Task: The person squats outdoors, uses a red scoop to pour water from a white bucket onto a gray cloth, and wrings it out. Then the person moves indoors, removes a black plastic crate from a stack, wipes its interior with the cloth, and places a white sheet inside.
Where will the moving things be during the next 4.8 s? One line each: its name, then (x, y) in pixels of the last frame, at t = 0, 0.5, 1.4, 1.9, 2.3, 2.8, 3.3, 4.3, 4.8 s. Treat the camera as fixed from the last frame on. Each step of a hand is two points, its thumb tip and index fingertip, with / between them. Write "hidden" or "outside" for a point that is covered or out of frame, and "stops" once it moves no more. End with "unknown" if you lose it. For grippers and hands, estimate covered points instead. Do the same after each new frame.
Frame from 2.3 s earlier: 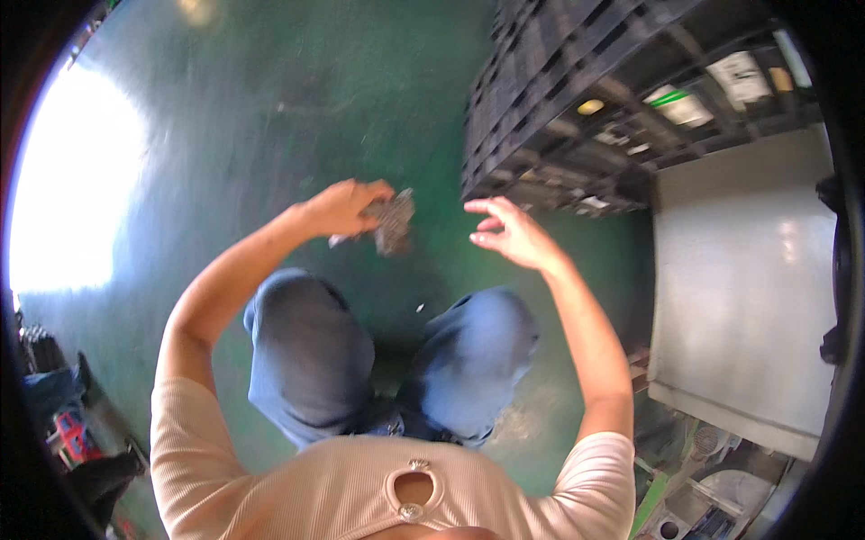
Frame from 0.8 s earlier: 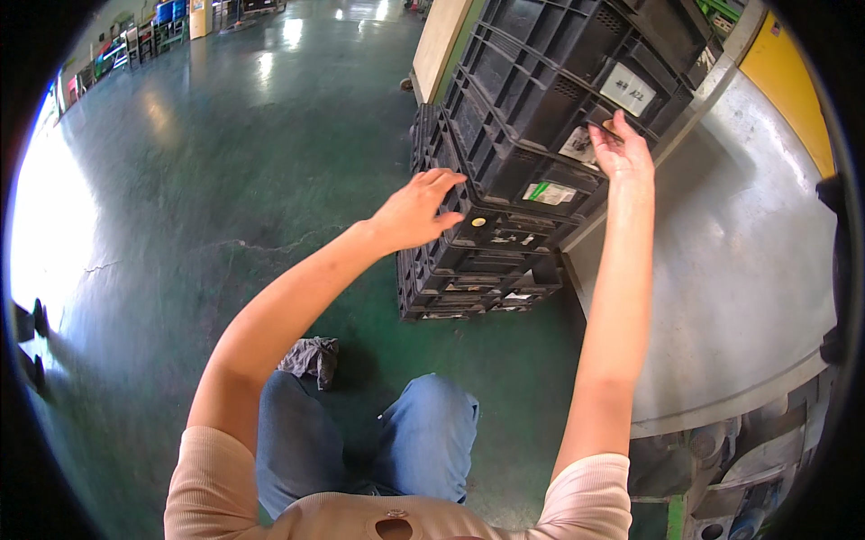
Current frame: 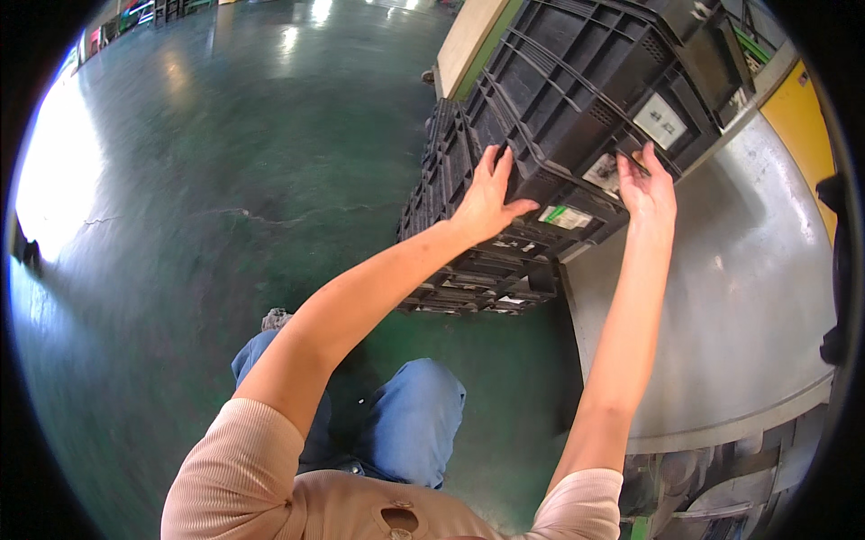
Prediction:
gray striped cloth: (276, 320) (276, 320) (276, 320) (276, 320) (276, 320) (276, 320) (276, 320) (276, 320) (300, 328)
black plastic crate: (689, 40) (699, 19) (286, 117) (311, 176) (334, 179) (334, 179) (351, 156) (356, 314) (368, 330)
black plastic crate with taped labels: (601, 74) (605, 66) (274, 169) (311, 237) (352, 202) stops
stack of black plastic crates: (554, 162) (544, 166) (243, 240) (298, 275) (344, 255) stops
left hand: (533, 207)/(503, 151) (522, 204)/(485, 132) (263, 279)/(229, 254) (311, 309)/(287, 285) (312, 293)/(297, 271) (286, 320)/(280, 301) (283, 346)/(282, 332) (289, 347)/(289, 332) (288, 338)/(296, 333)
right hand: (648, 141)/(641, 142) (676, 127)/(663, 125) (299, 203)/(298, 210) (350, 267)/(348, 265) (352, 268)/(354, 274) (364, 214)/(377, 194) (385, 172)/(385, 138) (392, 360)/(382, 339) (414, 372)/(399, 361)

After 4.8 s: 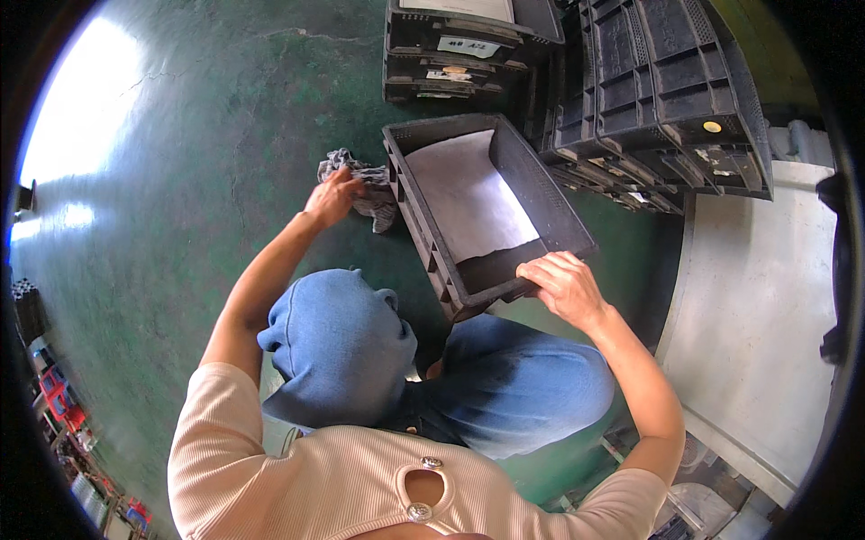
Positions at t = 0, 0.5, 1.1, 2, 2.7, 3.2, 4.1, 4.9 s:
gray striped cloth: (365, 188) (233, 188) (322, 195) stops
white sheet with printed photos: (466, 196) (466, 196) (466, 196) (499, 228) (622, 152) (469, 210) (467, 210) (546, 280)
left hand: (346, 196)/(358, 190) (203, 190)/(206, 184) (267, 193)/(277, 158) (372, 347)/(395, 298) (369, 369)/(401, 308) (377, 363)/(401, 308) (386, 354)/(386, 298) (388, 350)/(412, 306)
right hand: (536, 287)/(523, 271) (521, 288)/(516, 282) (445, 227)/(442, 202) (546, 271)/(549, 257) (662, 204)/(674, 178) (479, 286)/(483, 275) (442, 237)/(460, 201) (524, 271)/(544, 265)

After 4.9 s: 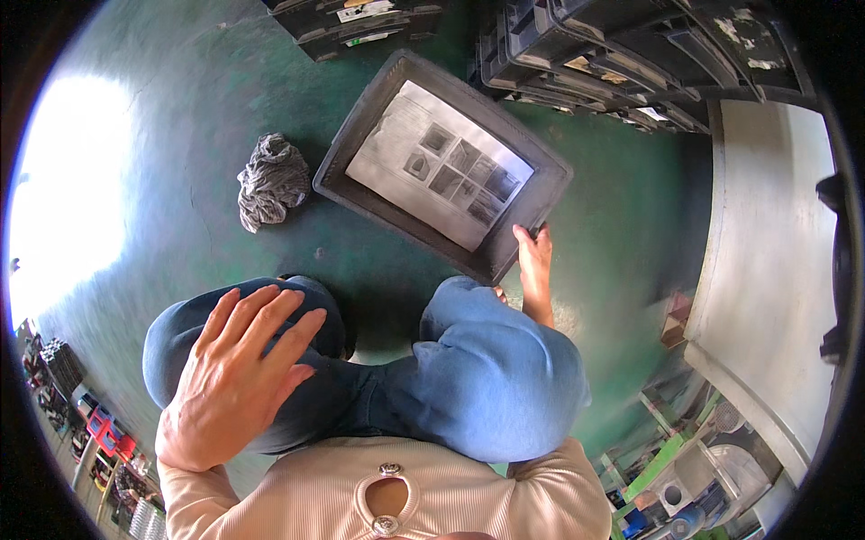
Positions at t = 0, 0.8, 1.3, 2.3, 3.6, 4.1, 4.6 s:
black plastic crate: (443, 165) (562, 219) (534, 226) stops
black plastic crate with taped labels: hidden outside hidden (154, 95) (155, 112) (167, 101) (161, 103)
left hand: (301, 372)/(314, 317) outside unknown
right hand: (521, 220)/(546, 210) (611, 267)/(620, 262) (643, 249)/(666, 231) (200, 65)/(193, 55) (203, 14)/(191, 15) (208, 41)/(195, 35) (218, 26)/(218, 23)

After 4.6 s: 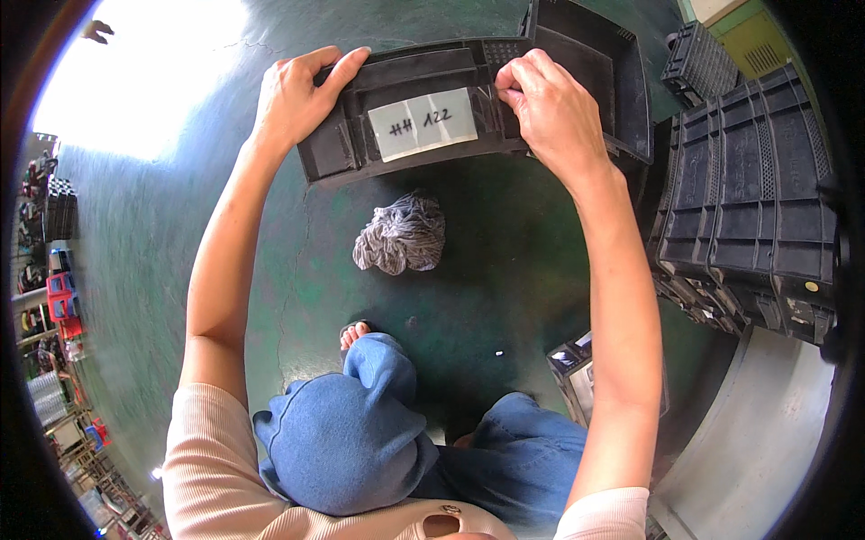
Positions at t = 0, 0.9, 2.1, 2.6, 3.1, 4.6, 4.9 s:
black plastic crate with taped labels: (412, 111) (413, 136) (426, 80) (381, 114) (381, 131) stops
white label with clear tape: (423, 124) (427, 139) (432, 359) (533, 243) (528, 246) (493, 211) (494, 221)
left hand: (366, 56)/(340, 73) (438, 81)/(393, 68) (433, 30)/(386, 33) (399, 169)/(378, 155) (527, 283)/(531, 226) (473, 207)/(484, 200) (480, 212)/(494, 208)
right hand: (507, 91)/(508, 87) (511, 104)/(522, 85) (502, 350)/(499, 339) (581, 258)/(587, 223) (549, 265)/(544, 225) (551, 202)/(537, 197) (524, 235)/(529, 202)

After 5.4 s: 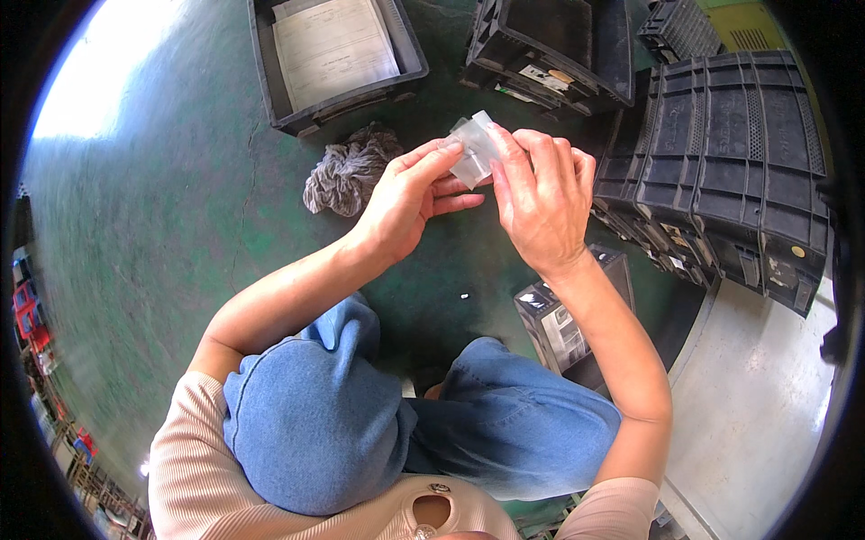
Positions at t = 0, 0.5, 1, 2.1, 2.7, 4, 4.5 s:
white label with clear tape: (474, 147) (479, 150) (485, 167) (457, 137) (505, 213) (508, 237) (508, 237)
bunch of white liner sheets: (335, 51) (335, 51) (335, 51) (335, 51) (335, 51) (324, 70) (610, 5)
left hand: (448, 143)/(473, 146) (459, 152)/(463, 147) (463, 166)/(460, 161) (446, 139)/(454, 140) (392, 123)/(383, 95) (280, 124)/(275, 94) (279, 119)/(273, 89)
right hand: (502, 169)/(497, 127) (517, 146)/(516, 122) (537, 141)/(546, 132) (479, 203)/(467, 156) (512, 211)/(518, 204) (358, 86)/(370, 81) (620, 32)/(634, 38)

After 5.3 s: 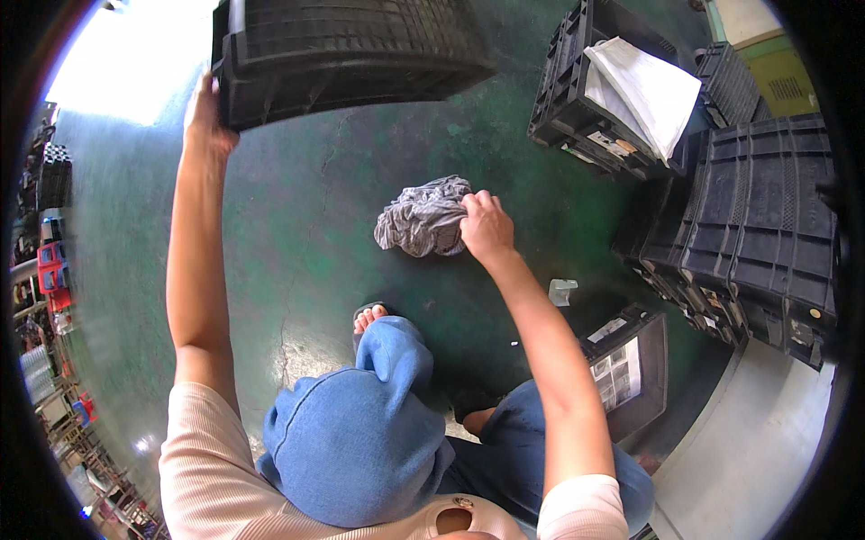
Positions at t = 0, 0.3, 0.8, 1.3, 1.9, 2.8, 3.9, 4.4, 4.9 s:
gray striped cloth: (426, 217) (456, 230) (579, 245) (670, 217) (643, 236) (616, 232) hidden (492, 188) (492, 188)
black plastic crate with taped labels: (349, 57) (367, 87) (358, 103) (365, 129) (440, 125) (349, 129) (362, 83) (396, 104) (398, 103)
yellow and white taped label: hidden hidden hidden hidden hidden hidden (384, 52) (502, 30) (503, 42)
left hand: (215, 67)/(238, 61) (268, 170)/(281, 155) (273, 195)/(292, 181) (260, 176)/(282, 168) (403, 203)/(370, 173) (461, 145)/(420, 111) (322, 76)/(326, 49) (351, 96)/(364, 59) (350, 98)/(359, 61)
right hand: (463, 215)/(465, 206) (501, 244)/(501, 224) (656, 272)/(644, 243) (770, 248)/(752, 196) (744, 196)/(714, 172) (684, 197)/(665, 181) (402, 131)/(413, 125) (653, 8)/outside (652, 54)/(643, 33)

